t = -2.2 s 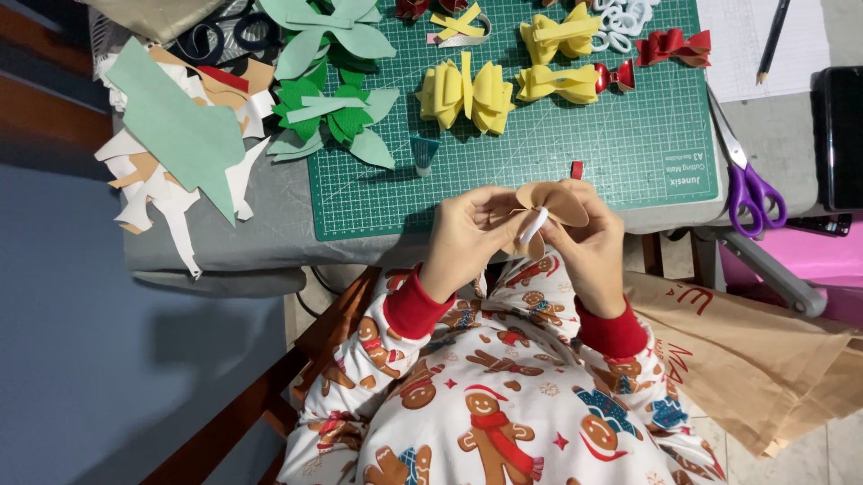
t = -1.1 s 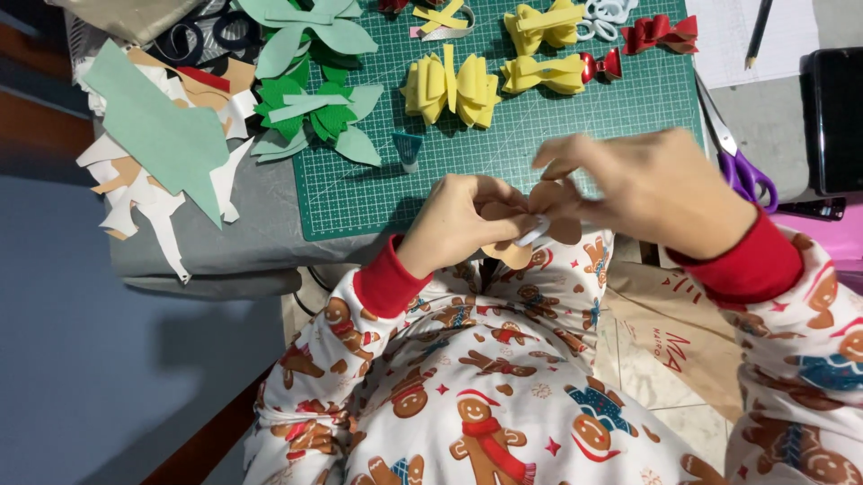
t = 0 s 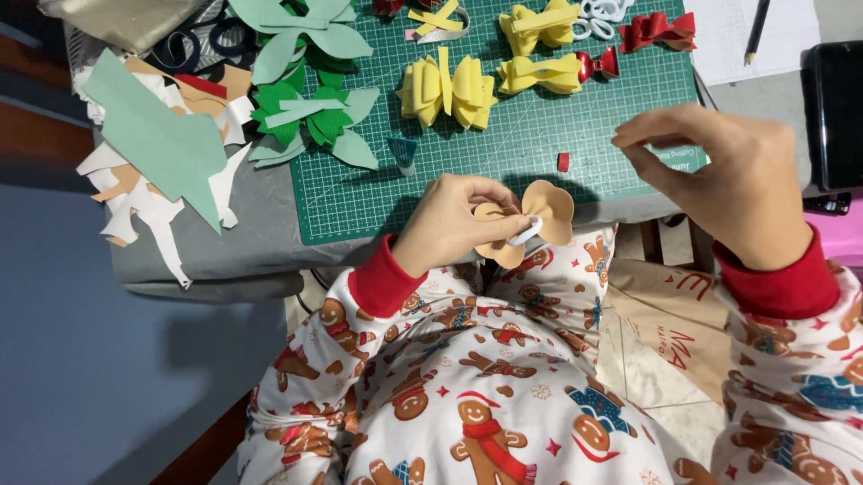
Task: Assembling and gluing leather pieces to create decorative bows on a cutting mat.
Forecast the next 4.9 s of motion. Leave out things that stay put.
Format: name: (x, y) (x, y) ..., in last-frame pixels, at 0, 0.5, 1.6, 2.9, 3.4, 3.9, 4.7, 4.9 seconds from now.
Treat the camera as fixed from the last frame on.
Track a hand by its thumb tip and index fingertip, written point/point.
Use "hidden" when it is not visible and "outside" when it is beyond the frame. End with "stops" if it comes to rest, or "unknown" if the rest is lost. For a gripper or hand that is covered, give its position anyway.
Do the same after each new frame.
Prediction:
tan and red leather bow with white hair tie: (530, 222) (532, 223) (533, 225) (557, 224) stops
left hand: (526, 222)/(513, 213) (529, 221)/(514, 211) (530, 223)/(518, 210) (540, 227)/(537, 208) (530, 231)/(530, 219) (536, 233)/(534, 221) stops
right hand: (624, 150)/(629, 128) (557, 201)/(566, 156) (637, 184)/(647, 160) (552, 219)/(561, 206) (550, 219)/(568, 204) (553, 215)/(577, 206) (545, 220)/(569, 213) (551, 220)/(567, 212)

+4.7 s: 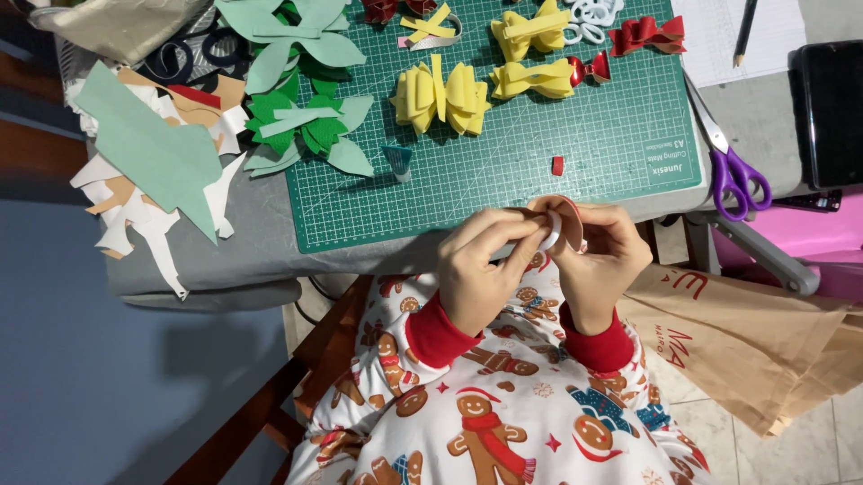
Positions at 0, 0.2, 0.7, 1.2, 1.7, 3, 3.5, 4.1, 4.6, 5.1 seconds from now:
tan and red leather bow with white hair tie: (554, 224) (553, 223) (550, 217) (553, 216) (538, 218) (544, 204) (544, 204) (549, 207) stops
left hand: (541, 231)/(533, 225) (540, 233)/(533, 227) (539, 249)/(540, 216) (543, 228)/(537, 211) (531, 187)/(530, 180) (533, 205)/(542, 205) (538, 208)/(545, 196) (543, 216)/(547, 196) (546, 212)/(547, 202) (545, 214)/(554, 192)
right hand: (544, 218)/(568, 211) (550, 218)/(566, 209) (553, 227)/(568, 215) (554, 215)/(562, 201) (554, 221)/(560, 192) (559, 207)/(593, 199) (557, 209)/(566, 194) (561, 214)/(572, 198) (568, 205)/(574, 195) (568, 202)/(578, 193)

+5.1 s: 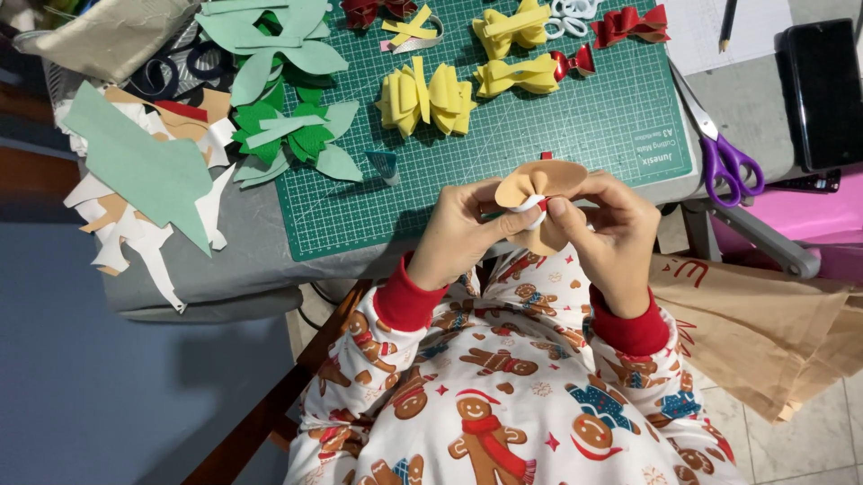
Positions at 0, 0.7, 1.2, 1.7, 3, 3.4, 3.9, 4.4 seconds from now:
tan and red leather bow with white hair tie: (538, 203) (534, 199) (521, 198) (532, 202) (549, 199) (550, 201) (551, 195) (537, 181)
purple-handled scissors: (712, 137) (712, 137) (712, 137) (731, 136) (561, 247) (562, 249) (562, 243) (615, 211)
left hand: (532, 214)/(540, 192) (526, 210)/(531, 187) (515, 206)/(522, 185) (522, 208)/(533, 192) (545, 211)/(547, 201) (546, 210)/(550, 202) (546, 204)/(551, 196) (530, 184)/(542, 177)
right hand: (555, 201)/(564, 191) (564, 231)/(586, 198) (678, 232)/(666, 214) (743, 188)/(764, 146) (526, 300)/(550, 281) (526, 297)/(552, 284) (527, 290)/(554, 281) (581, 249)/(598, 245)

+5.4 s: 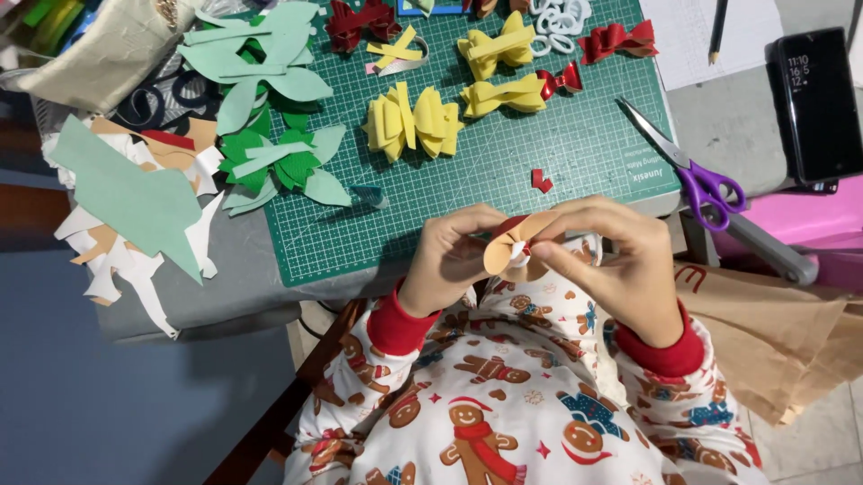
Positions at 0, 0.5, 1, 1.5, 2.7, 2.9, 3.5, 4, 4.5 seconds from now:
tan and red leather bow with white hair tie: (516, 247) (513, 257) (506, 258) (508, 254) (481, 260) (491, 257) (503, 240) (525, 233) (529, 232)
purple-handled scissors: (685, 166) (685, 166) (685, 166) (685, 166) (685, 166) (679, 176) (705, 197) (553, 299) (548, 280)
left hand: (513, 261)/(520, 227) (500, 267)/(504, 252) (500, 267)/(506, 247) (506, 264)/(513, 243) (476, 270)/(480, 255) (484, 268)/(492, 252) (496, 253)/(505, 238) (513, 246)/(521, 238) (524, 244)/(529, 235)
right hand: (544, 243)/(548, 231) (530, 263)/(536, 249) (523, 268)/(532, 255) (540, 265)/(533, 248) (636, 189)/(645, 178) (703, 200)/(705, 178) (692, 237)/(701, 209) (526, 357)/(553, 316) (523, 335)/(545, 308)

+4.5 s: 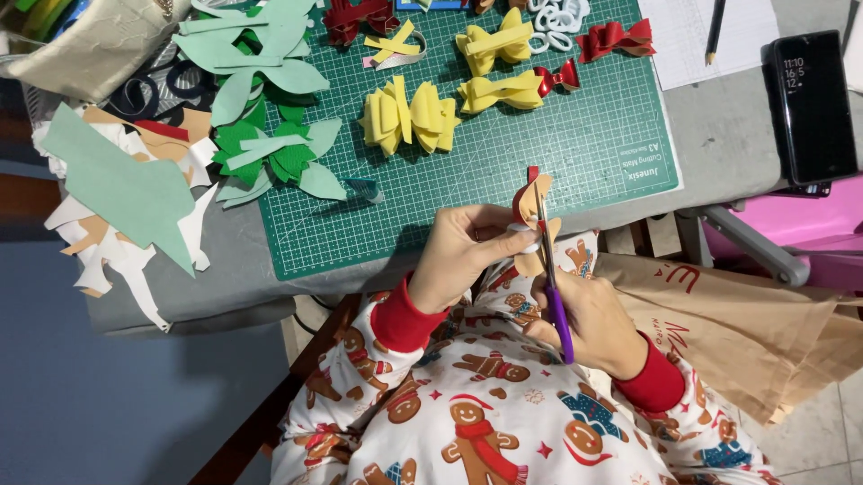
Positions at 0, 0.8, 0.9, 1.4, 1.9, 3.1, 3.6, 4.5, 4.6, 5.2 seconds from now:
tan and red leather bow with white hair tie: (533, 225) (533, 224) (531, 224) (466, 257) (410, 296) (422, 344) (444, 355) (452, 356) stops
purple-handled scissors: (550, 273) (551, 271) (555, 268) (672, 181) (672, 149) stops
teal glue tube: (360, 189) (360, 189) (360, 189) (360, 189) (360, 189) (518, 276) (507, 310) (496, 321) (496, 321) (501, 325)
left hand: (528, 237)/(533, 228) (532, 230)/(536, 225) (526, 231)/(531, 224) (467, 266)/(465, 243) (413, 292)/(406, 285) (430, 339)/(410, 339) (453, 359)/(435, 352) (459, 357)/(446, 350) (458, 357)/(447, 351) (466, 361)/(452, 357)
right hand: (524, 328)/(547, 303) (523, 317)/(554, 308) (534, 314)/(561, 306) (651, 232)/(686, 207) (585, 188)/(588, 145) (559, 255)/(555, 249) (555, 280)/(539, 285) (532, 295)/(524, 294) stops

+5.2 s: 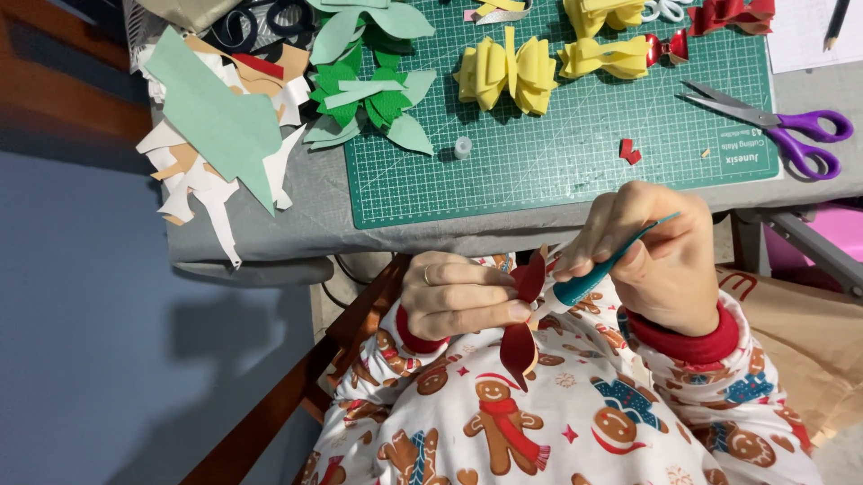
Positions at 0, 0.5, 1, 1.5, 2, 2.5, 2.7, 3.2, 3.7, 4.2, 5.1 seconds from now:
tan and red leather bow with white hair tie: (525, 315) (530, 316) (529, 314) (530, 314) (530, 315) (477, 281) (451, 257) (462, 250) (468, 253) (483, 261) (488, 268)
teal glue tube: (597, 275) (604, 269) (611, 276) (613, 272) (616, 268) (619, 153) (533, 133) (474, 146) (469, 138) stops
left hand: (531, 320)/(526, 310) (532, 320)/(529, 309) (529, 318)/(528, 307) (527, 318)/(529, 308) (534, 324)/(530, 309) (481, 264)/(468, 263) (459, 254)/(452, 250) (462, 247)/(469, 247) (467, 251)/(472, 243) (487, 266)/(492, 253) (495, 267)/(504, 251)
right hand: (630, 256)/(609, 255) (639, 250)/(618, 256) (649, 258)/(627, 262) (651, 254)/(625, 259) (651, 253)/(630, 256) (648, 137)/(636, 138) (554, 127)/(546, 118) (484, 142)/(476, 126) (492, 161)/(513, 99) (508, 274)/(515, 240) (541, 268)/(522, 263)

